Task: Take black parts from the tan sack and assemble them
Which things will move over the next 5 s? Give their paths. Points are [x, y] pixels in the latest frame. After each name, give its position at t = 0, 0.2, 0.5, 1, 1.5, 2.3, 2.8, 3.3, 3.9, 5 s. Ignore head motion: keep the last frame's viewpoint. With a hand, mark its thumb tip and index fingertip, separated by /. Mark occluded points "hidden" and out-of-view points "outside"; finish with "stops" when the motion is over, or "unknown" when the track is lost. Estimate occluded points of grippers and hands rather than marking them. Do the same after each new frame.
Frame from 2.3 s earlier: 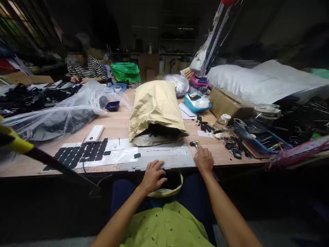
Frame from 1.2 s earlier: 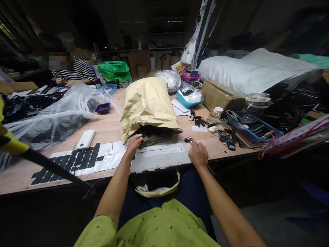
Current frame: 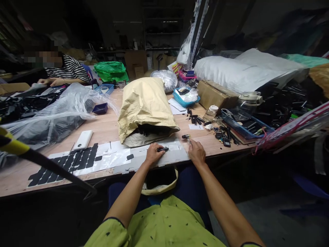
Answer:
small hammer: [188, 139] [181, 145] [173, 148] [169, 151] [190, 140] [189, 139] [189, 140] [189, 140] [176, 148] [189, 141]
left hand: [163, 151]/[164, 148] [164, 151]/[165, 148] [164, 150]/[166, 148] [164, 150]/[166, 149] [166, 153]/[166, 149] [151, 145]/[151, 147] [144, 133]/[141, 133] [163, 150]/[163, 148] [163, 150]/[164, 148] [165, 151]/[166, 149]
right hand: [191, 145]/[188, 141] [184, 150]/[180, 145] [176, 154]/[172, 148] [172, 156]/[167, 151] [193, 146]/[190, 142] [192, 145]/[191, 141] [191, 145]/[190, 140] [191, 145]/[190, 140] [180, 153]/[176, 148] [192, 147]/[190, 143]

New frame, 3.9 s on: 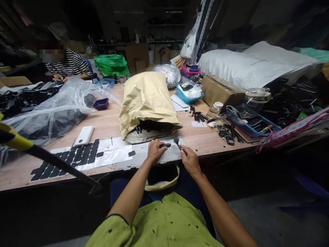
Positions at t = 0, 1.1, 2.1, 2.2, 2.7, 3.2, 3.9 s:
small hammer: [178, 145] [192, 138] [192, 138] [192, 138] [191, 138] [190, 138] [177, 145]
black plastic part: hidden hidden hidden hidden [137, 131] [166, 145] [167, 146]
left hand: [165, 147]/[166, 144] [168, 148]/[168, 145] [154, 154]/[156, 155] [143, 137]/[146, 137] [138, 131]/[137, 132] [165, 147]/[166, 146] [165, 148]/[167, 146]
right hand: [183, 150]/[178, 145] [195, 144]/[192, 140] [194, 144]/[194, 139] [194, 144]/[194, 139] [194, 144]/[193, 139] [193, 144]/[192, 139] [179, 151]/[175, 145]

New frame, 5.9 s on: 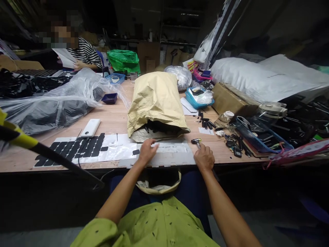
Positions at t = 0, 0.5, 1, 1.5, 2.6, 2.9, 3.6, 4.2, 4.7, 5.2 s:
small hammer: [197, 143] [198, 144] [197, 144] [190, 147] [179, 149] [196, 145] stops
black plastic part: hidden [145, 127] [170, 148] [170, 148] [170, 147] [171, 148] [170, 162] hidden hidden hidden
left hand: [158, 144]/[157, 143] [145, 128]/[144, 131] [170, 150]/[170, 148] [170, 149]/[170, 147] [170, 150]/[171, 148] [170, 150]/[171, 148] [169, 166]/[169, 162] [158, 148]/[159, 146] [153, 134]/[152, 129] [149, 138]/[149, 132]
right hand: [200, 150]/[199, 145] [199, 150]/[199, 145] [199, 149]/[199, 145] [191, 153]/[188, 148] [182, 154]/[178, 149] [198, 150]/[196, 145] stops

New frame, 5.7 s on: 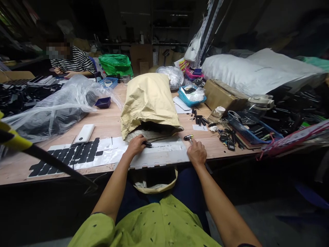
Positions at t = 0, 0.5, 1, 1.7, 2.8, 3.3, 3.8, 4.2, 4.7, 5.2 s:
small hammer: [190, 140] [190, 140] [176, 149] [172, 149] [192, 140] [193, 140] [193, 139] [191, 140] [173, 149] [171, 150]
black plastic part: [148, 144] [164, 146] [165, 148] [164, 147] [156, 167] hidden hidden hidden hidden hidden
left hand: [143, 145]/[148, 143] [164, 149]/[165, 146] [164, 150]/[165, 147] [165, 150]/[166, 148] [159, 172]/[159, 166] [150, 130]/[150, 129] [164, 150]/[164, 147] stops
right hand: [192, 146]/[192, 140] [192, 146]/[191, 140] [178, 153]/[175, 148] [174, 153]/[170, 149] [194, 145]/[194, 140] [194, 145]/[194, 140] [194, 145]/[194, 140] [193, 146]/[190, 140] [176, 154]/[171, 149] [173, 154]/[169, 149]

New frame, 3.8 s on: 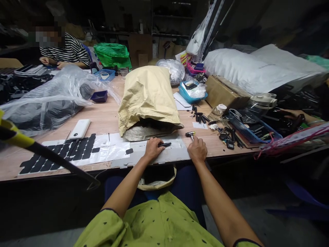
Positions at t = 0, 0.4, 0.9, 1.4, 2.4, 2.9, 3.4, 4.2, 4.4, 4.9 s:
small hammer: [192, 137] [191, 138] [172, 147] [170, 148] [191, 138] stops
black plastic part: hidden hidden hidden hidden hidden hidden hidden [157, 141] [160, 147] [166, 147]
left hand: [163, 147]/[163, 145] [163, 147]/[164, 144] [164, 147]/[165, 145] [164, 147]/[165, 145] [155, 176]/[158, 172] [162, 121]/[160, 121] [160, 118]/[159, 113] [155, 144]/[155, 140] [158, 150]/[159, 147] [165, 149]/[166, 146]
right hand: [193, 143]/[193, 137] [192, 144]/[190, 138] [175, 152]/[170, 146] [172, 152]/[168, 147] [193, 143]/[192, 139] stops

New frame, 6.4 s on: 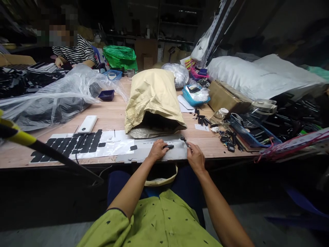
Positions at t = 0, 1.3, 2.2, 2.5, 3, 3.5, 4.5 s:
small hammer: [186, 143] [192, 139] [192, 139] [192, 139] [178, 146] [171, 150] [195, 138]
left hand: [167, 148]/[169, 147] [152, 130]/[152, 129] [166, 147]/[167, 145] [166, 148]/[167, 146] [167, 149]/[169, 146] [167, 149]/[168, 146] [157, 171]/[160, 166]
right hand: [189, 148]/[185, 143] [193, 144]/[193, 140] [193, 144]/[193, 140] [194, 145]/[192, 140] [180, 152]/[176, 146] [175, 153]/[171, 148] [196, 143]/[196, 140]

